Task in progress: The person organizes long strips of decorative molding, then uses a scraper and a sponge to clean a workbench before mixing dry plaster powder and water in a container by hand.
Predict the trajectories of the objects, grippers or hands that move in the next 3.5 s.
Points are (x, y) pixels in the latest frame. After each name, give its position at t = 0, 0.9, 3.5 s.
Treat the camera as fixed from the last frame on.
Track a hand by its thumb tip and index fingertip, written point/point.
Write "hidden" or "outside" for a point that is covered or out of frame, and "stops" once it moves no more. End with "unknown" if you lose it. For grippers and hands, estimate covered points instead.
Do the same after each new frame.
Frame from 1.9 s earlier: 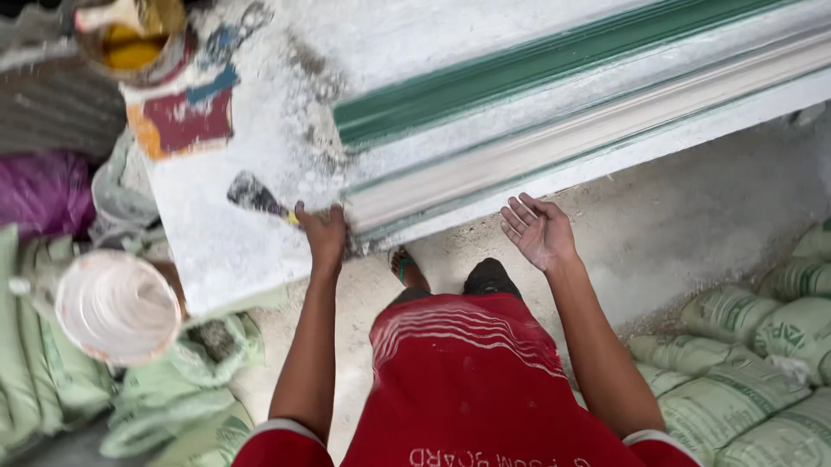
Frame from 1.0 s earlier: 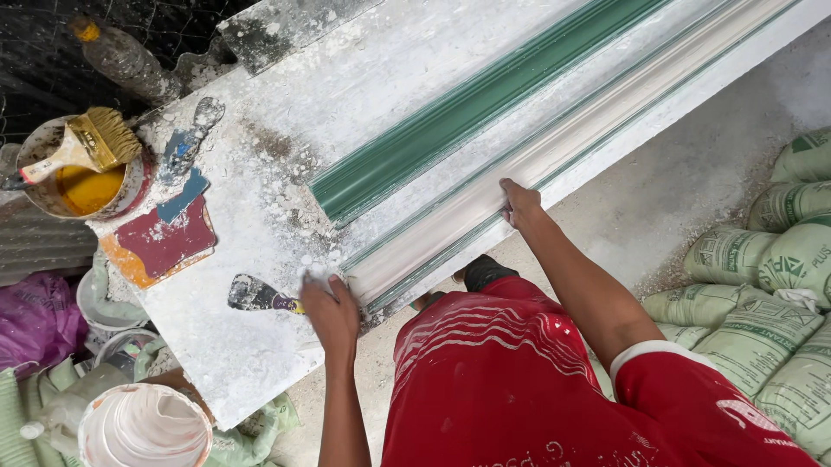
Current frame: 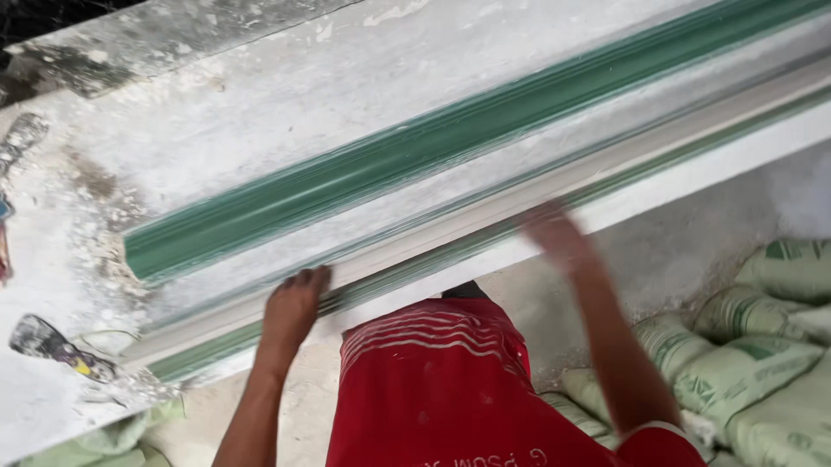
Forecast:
long white plaster molding strip: (487, 211) (513, 208) (702, 392)
right hand: (552, 212)/(536, 210) (760, 144)/(787, 130) (548, 347)/(543, 357)

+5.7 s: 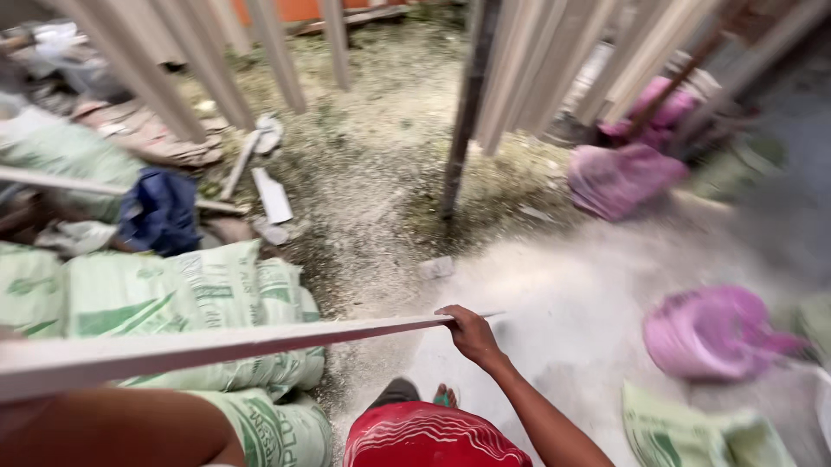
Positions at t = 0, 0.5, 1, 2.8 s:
long white plaster molding strip: (195, 349) (174, 296) (88, 7) outside
right hand: (447, 329)/(437, 321) (337, 206)/(332, 204) (347, 70)/(339, 71) outside

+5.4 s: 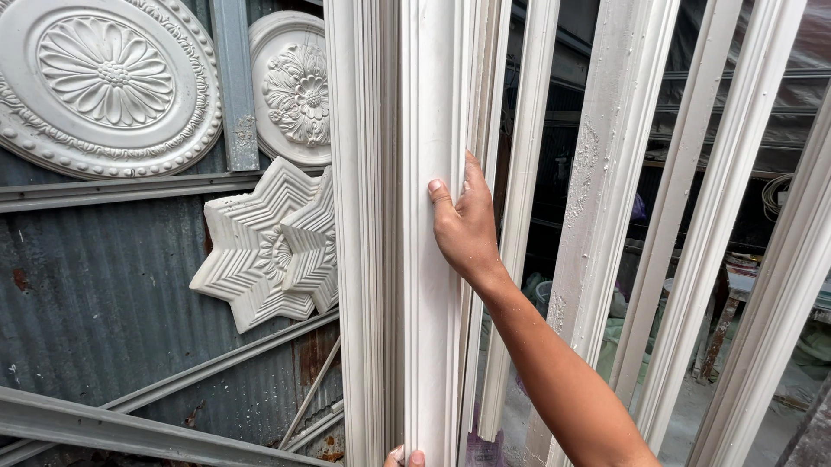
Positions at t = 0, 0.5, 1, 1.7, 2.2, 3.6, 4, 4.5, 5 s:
long white plaster molding strip: (435, 221) (441, 222) (436, 262) (434, 297) hidden hidden hidden hidden hidden
right hand: (444, 186)/(452, 149) (444, 224)/(457, 188) (438, 251)/(466, 224) outside outside outside outside outside outside

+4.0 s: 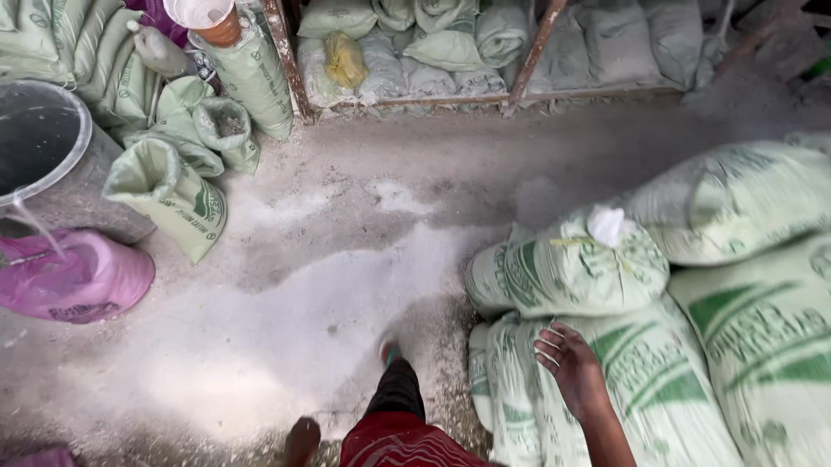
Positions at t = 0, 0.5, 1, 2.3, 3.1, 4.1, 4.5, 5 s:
left hand: (320, 419)/(321, 418) (377, 166)/(375, 168) (481, 5)/(484, 13) outside outside outside outside outside
right hand: (569, 343)/(557, 334) (475, 165)/(467, 168) (497, 13)/(482, 26) outside outside outside outside outside

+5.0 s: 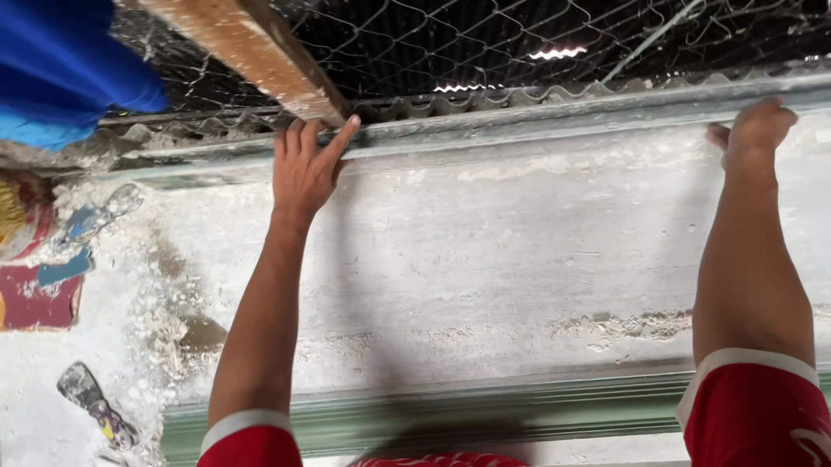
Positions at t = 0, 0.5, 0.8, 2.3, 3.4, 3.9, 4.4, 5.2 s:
long dark green mold: (545, 126) outside stops
long olive green mold: (545, 413) (545, 413) (545, 413) (528, 379) (661, 385) (629, 249) (575, 134) (464, 54)
left hand: (347, 158)/(359, 124) (328, 199)/(321, 166) (270, 379)/(233, 365) unknown
right hand: (726, 127)/(765, 121) (663, 147)/(706, 138) (523, 339)/(541, 313) (447, 409)/(465, 407) (737, 403)/(752, 414) (787, 252)/(794, 273) (776, 121)/(770, 139) (440, 356)/(447, 336)

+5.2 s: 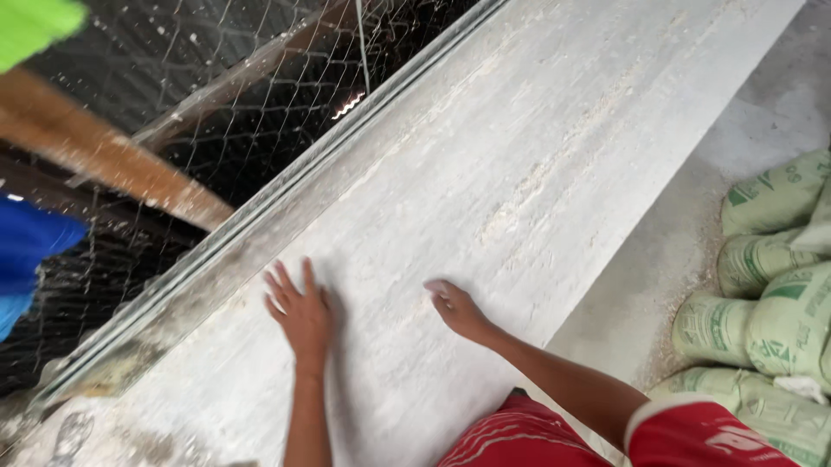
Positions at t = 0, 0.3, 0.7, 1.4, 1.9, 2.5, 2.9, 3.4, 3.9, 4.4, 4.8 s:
left hand: (324, 301)/(307, 270) (346, 464)/(329, 432) outside outside outside unknown
right hand: (429, 301)/(424, 289) (428, 417)/(419, 404) outside outside outside outside outside outside outside outside outside

